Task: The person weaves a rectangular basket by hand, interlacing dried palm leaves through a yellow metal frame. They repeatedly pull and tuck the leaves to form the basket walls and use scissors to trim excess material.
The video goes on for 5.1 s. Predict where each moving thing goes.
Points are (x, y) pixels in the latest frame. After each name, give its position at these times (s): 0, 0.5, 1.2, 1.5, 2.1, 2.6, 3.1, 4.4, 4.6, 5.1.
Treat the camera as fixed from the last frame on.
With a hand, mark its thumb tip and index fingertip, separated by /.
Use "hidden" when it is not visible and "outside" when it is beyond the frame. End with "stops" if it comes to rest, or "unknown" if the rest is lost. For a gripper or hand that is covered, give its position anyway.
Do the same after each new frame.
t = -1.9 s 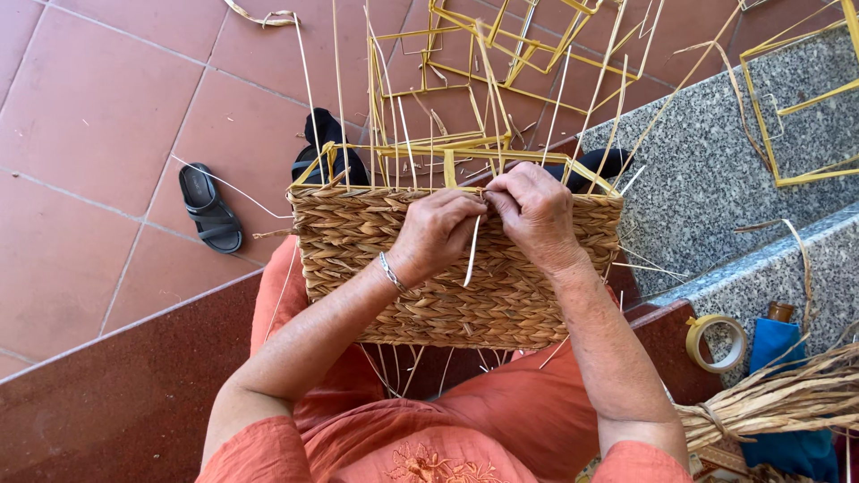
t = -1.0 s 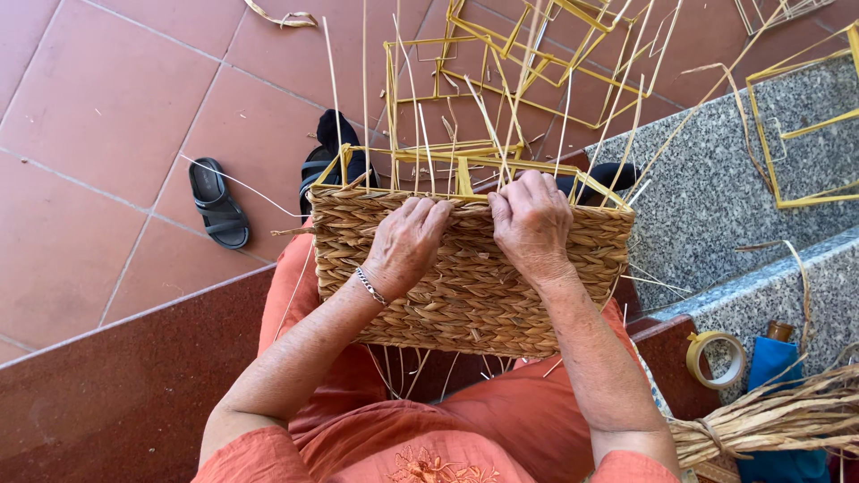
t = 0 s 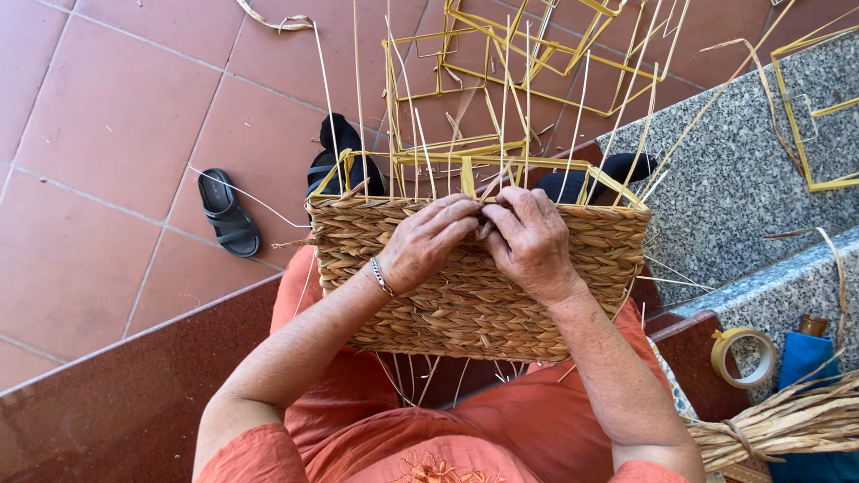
woven rectangular basket on yellow frame: (475, 278) (476, 281) (485, 285) (488, 286) (485, 291) (489, 292) (488, 286) (485, 277) stops
left hand: (460, 237)/(476, 218) (462, 222)/(469, 212) (482, 214)/(494, 211) (483, 213)/(499, 214) (485, 220)/(482, 211) (485, 197)/(486, 182) (463, 223)/(454, 205) (435, 214)/(442, 208) (431, 217)/(439, 211) (430, 206)/(437, 209)
right hand: (489, 227)/(487, 207) (489, 233)/(480, 208) (483, 235)/(490, 211) (486, 234)/(495, 211) (495, 246)/(518, 224) (498, 241)/(502, 217) (494, 230)/(498, 213) (466, 239)/(461, 208) (464, 236)/(455, 213) (489, 229)/(494, 206)

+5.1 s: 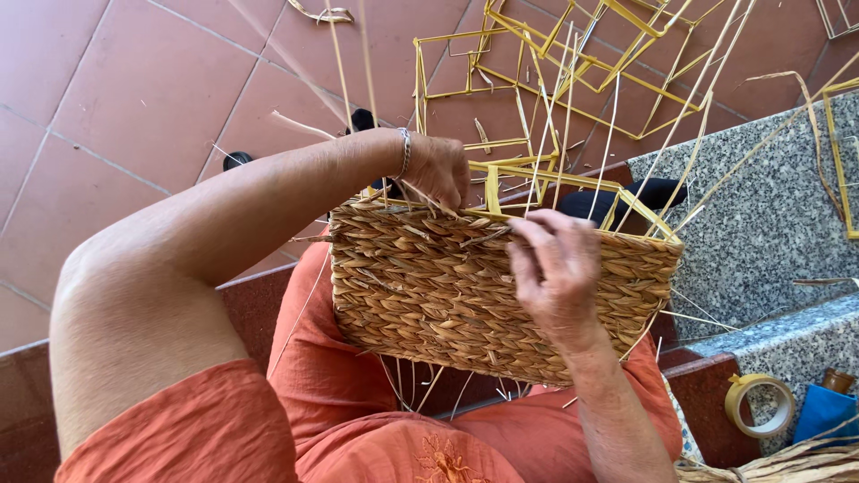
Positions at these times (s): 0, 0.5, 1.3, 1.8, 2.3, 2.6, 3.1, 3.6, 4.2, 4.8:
woven rectangular basket on yellow frame: (497, 291) (492, 289) (477, 268) (445, 226) (421, 177) (423, 176) (407, 135) (460, 201) (509, 218) (520, 236)
black metal scissors: hidden hidden hidden hidden outside outside outside outside outside (519, 356)
left hand: (449, 211)/(456, 214) (455, 207)/(447, 195) (365, 175)/(372, 148) (297, 217)/(299, 219) (254, 138)/(259, 141) (242, 133)/(251, 123) (241, 102)/(247, 87) (310, 152)/(315, 144) (354, 171)/(354, 157) (409, 213)/(402, 171)
right hand: (507, 241)/(515, 219) (525, 238)/(542, 206) (663, 296)/(671, 289) (574, 298)/(590, 289) (541, 267)/(583, 246) (525, 276)/(579, 264) outside outside outside (508, 366)/(555, 315)

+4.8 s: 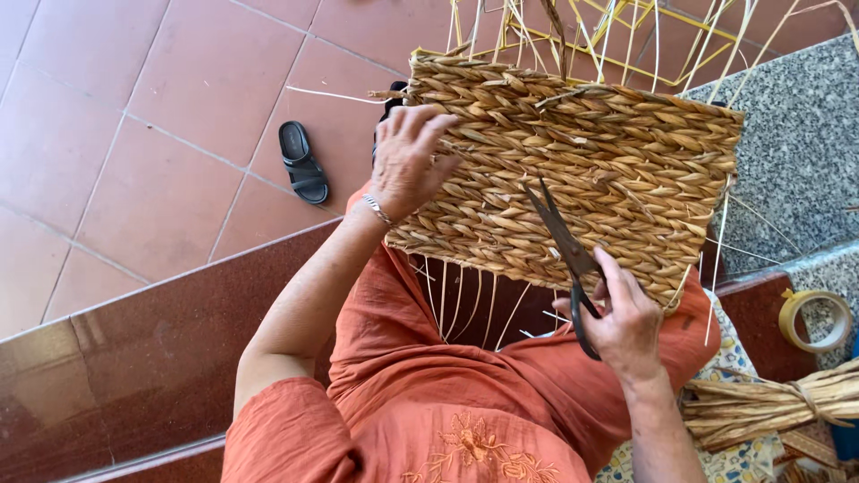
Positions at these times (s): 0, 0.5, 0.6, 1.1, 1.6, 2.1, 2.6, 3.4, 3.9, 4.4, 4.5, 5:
woven rectangular basket on yellow frame: (564, 174) (566, 181) (566, 180) (571, 175) (574, 172) (574, 172) (578, 171) (578, 169) stops
black metal scissors: (576, 259) (555, 214) (544, 207) (524, 200) (489, 186) (530, 191) (493, 199) (509, 204) (495, 229) (487, 227) (487, 227) (493, 233)
left hand: (455, 161)/(450, 118) (459, 153)/(450, 145) (445, 152)/(438, 144) (452, 145)/(447, 139) (459, 146)/(453, 143) (441, 132)/(451, 131) (441, 154)/(442, 157) (435, 133)/(437, 134) (424, 191)/(422, 186) (427, 200)/(428, 199) (428, 199)/(426, 201) (426, 194)/(425, 192)
right hand: (555, 303)/(601, 251) (549, 264)/(576, 211) (541, 258)/(564, 205) (535, 247)/(552, 194) (508, 231)/(518, 179) (542, 238)/(564, 185) (521, 240)/(526, 191) (532, 246)/(545, 196) (535, 264)/(532, 220) (529, 260)/(526, 219) (525, 260)/(524, 216) (531, 267)/(527, 222)

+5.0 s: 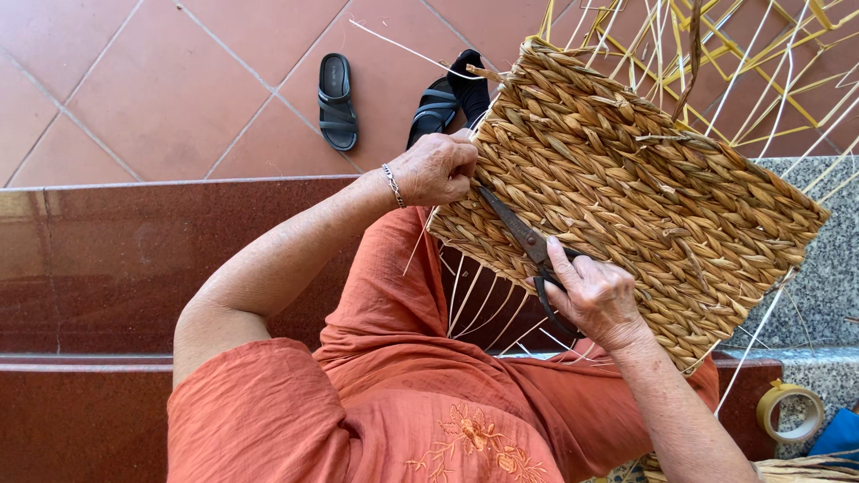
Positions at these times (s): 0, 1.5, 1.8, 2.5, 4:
black metal scissors: (536, 248) (566, 295) (548, 297) (545, 300) (537, 265)
left hand: (461, 177)/(461, 175) (391, 172)/(389, 161) (456, 245)/(463, 237) (458, 239)/(454, 231) (466, 197)/(462, 191)
right hand: (541, 282)/(552, 237) (561, 327)/(586, 282) (553, 331)/(566, 289) (546, 329)/(559, 290) (547, 298)/(557, 259)

